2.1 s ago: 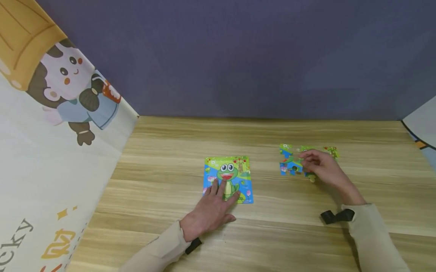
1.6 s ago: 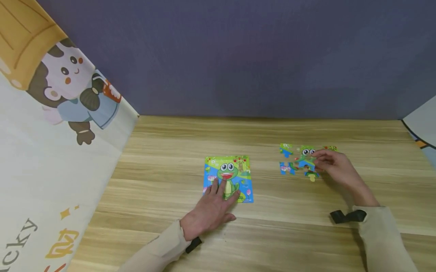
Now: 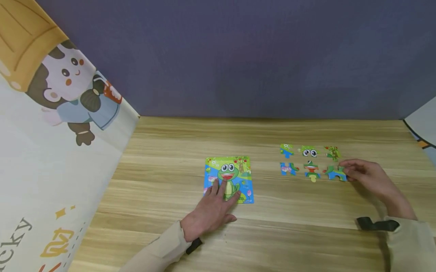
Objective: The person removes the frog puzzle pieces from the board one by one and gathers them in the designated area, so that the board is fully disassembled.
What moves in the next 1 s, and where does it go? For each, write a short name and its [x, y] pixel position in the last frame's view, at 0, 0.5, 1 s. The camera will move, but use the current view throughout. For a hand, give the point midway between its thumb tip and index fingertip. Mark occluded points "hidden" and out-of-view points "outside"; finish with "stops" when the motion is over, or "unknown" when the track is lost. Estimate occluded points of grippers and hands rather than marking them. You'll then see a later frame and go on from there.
right hand: [347, 168] [345, 168] [338, 161]

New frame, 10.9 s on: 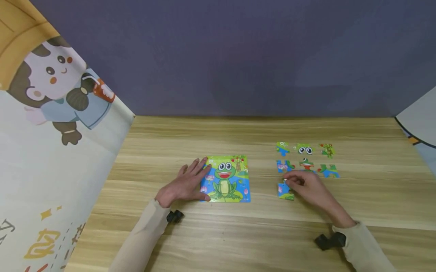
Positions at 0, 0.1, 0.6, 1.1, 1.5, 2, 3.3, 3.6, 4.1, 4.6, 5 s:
blue corner puzzle piece with pink lotus: [285, 191] [286, 191] [287, 189] [292, 168] stops
green puzzle piece with frog belly: [225, 191] [225, 191] [225, 191] [225, 191] [225, 191] [225, 191] [229, 179] stops
right hand: [288, 181] [289, 181] [292, 179] [275, 177] [249, 180] [233, 172] [231, 182] [230, 182] [230, 181] [230, 182] [230, 177]

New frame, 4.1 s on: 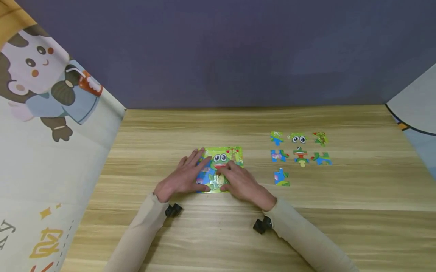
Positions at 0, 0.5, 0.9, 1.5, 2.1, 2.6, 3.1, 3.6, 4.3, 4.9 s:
green puzzle piece with frog belly: [219, 181] [219, 181] [219, 181] [220, 181] [235, 174] [243, 172] [251, 170] [260, 170] [265, 185] [280, 188]
right hand: [219, 183] [219, 184] [220, 179] [221, 175] [237, 168] [246, 167] [254, 166] [264, 165] [273, 176] [289, 179]

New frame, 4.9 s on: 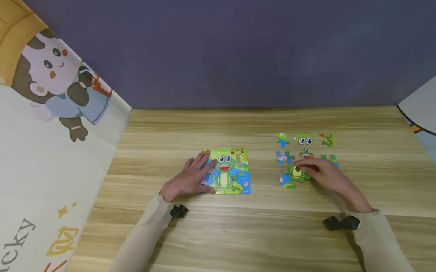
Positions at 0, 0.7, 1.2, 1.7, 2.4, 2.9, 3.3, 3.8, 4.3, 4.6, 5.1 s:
green puzzle piece with frog belly: [297, 174] [309, 178] [313, 181] [311, 179] [306, 189] stops
right hand: [301, 168] [314, 173] [318, 175] [317, 175] [306, 170] [283, 170] [268, 170] [246, 180] [236, 181] [232, 182] [234, 185]

